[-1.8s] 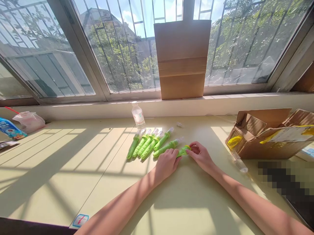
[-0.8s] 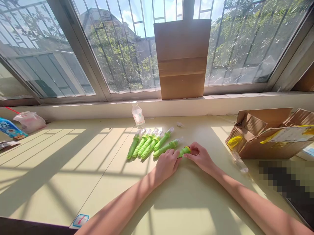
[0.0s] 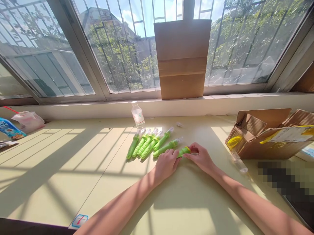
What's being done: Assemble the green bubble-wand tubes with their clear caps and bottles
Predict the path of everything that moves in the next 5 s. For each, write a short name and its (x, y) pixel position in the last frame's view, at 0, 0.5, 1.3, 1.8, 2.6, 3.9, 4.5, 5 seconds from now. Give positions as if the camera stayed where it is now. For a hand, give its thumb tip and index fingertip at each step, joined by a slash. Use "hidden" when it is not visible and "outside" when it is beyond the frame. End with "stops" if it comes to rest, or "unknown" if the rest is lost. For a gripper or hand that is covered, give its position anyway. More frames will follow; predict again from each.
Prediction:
right hand: (185, 155)/(190, 152) (185, 155)/(190, 153) (185, 154)/(189, 150) (195, 143)/(189, 148) (208, 137)/(206, 144) (197, 141)/(195, 145) (186, 152)/(190, 149) (185, 155)/(191, 151)

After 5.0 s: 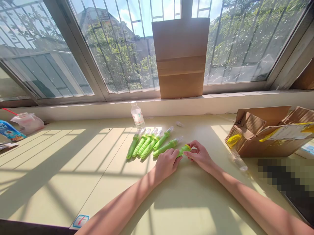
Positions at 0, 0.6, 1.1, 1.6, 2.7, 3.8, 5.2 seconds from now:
left hand: (181, 158)/(178, 156) (180, 158)/(178, 158) (180, 157)/(178, 154) (180, 156)/(179, 154) (181, 153)/(181, 159) (182, 155)/(178, 157) (184, 156)/(182, 162)

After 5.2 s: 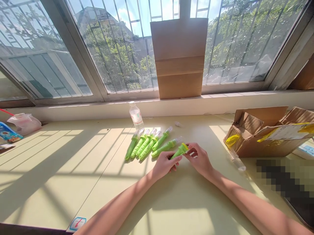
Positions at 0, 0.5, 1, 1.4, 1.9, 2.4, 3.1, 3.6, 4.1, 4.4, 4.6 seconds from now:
left hand: (183, 156)/(181, 162) (181, 154)/(183, 161) (182, 161)/(176, 152) (180, 156)/(176, 157) (181, 154)/(176, 157) (180, 152)/(176, 158) (181, 155)/(176, 156) (184, 156)/(181, 161) (183, 155)/(180, 161) stops

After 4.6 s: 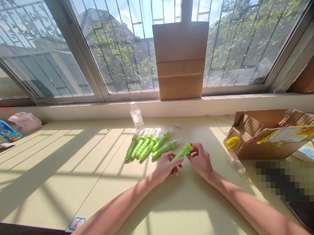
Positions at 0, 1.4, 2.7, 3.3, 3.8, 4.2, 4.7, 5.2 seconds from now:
left hand: (185, 158)/(179, 161) (181, 155)/(183, 165) (183, 156)/(182, 164) (180, 163)/(179, 152) (179, 160)/(182, 153) (180, 159)/(180, 155) (181, 156)/(181, 155) (180, 154)/(181, 158)

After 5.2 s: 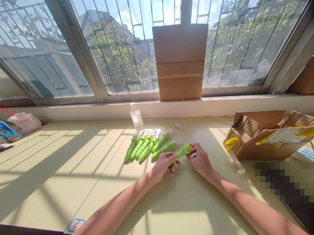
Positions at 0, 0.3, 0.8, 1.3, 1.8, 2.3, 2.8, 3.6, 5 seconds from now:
left hand: (179, 154)/(181, 159) (178, 154)/(182, 159) (182, 157)/(182, 159) (181, 159)/(177, 163) (180, 160)/(176, 167) (179, 159)/(174, 167) (179, 158)/(175, 166) (183, 160)/(177, 166) (180, 156)/(179, 167)

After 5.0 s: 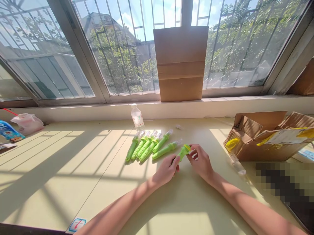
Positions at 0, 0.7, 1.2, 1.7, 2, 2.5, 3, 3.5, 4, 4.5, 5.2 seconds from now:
left hand: (181, 157)/(180, 167) (182, 158)/(182, 163) (186, 162)/(181, 162) (182, 158)/(182, 166) (181, 157)/(183, 165) (181, 157)/(183, 165) (182, 156)/(184, 165) (184, 161)/(181, 162) (185, 160)/(182, 163) (184, 158)/(183, 164) (186, 162)/(181, 162)

